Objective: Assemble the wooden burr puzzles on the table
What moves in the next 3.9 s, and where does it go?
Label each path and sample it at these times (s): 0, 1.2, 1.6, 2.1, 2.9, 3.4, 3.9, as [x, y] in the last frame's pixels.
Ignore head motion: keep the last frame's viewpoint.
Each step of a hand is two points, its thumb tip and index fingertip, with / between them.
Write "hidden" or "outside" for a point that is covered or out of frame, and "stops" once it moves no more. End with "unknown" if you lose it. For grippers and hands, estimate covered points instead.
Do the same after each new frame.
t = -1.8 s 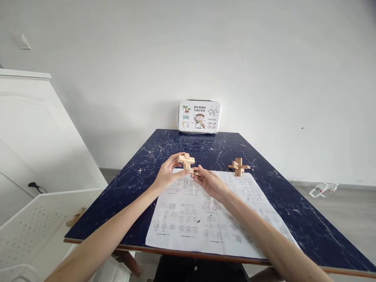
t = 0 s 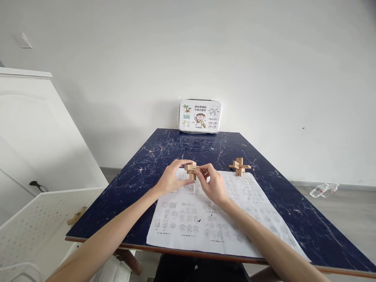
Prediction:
light wooden burr puzzle: [191, 170] [190, 168] [191, 170] [213, 159] [224, 166] stops
left hand: [195, 182]/[193, 162] [193, 181]/[192, 161] [191, 183]/[194, 161] [188, 167]/[187, 162] [187, 187]/[189, 189] [185, 188]/[184, 192] [185, 187]/[183, 191]
right hand: [197, 171]/[199, 172] [198, 169]/[197, 172] [199, 170]/[197, 178] [211, 161]/[212, 165] [191, 175]/[194, 183] stops

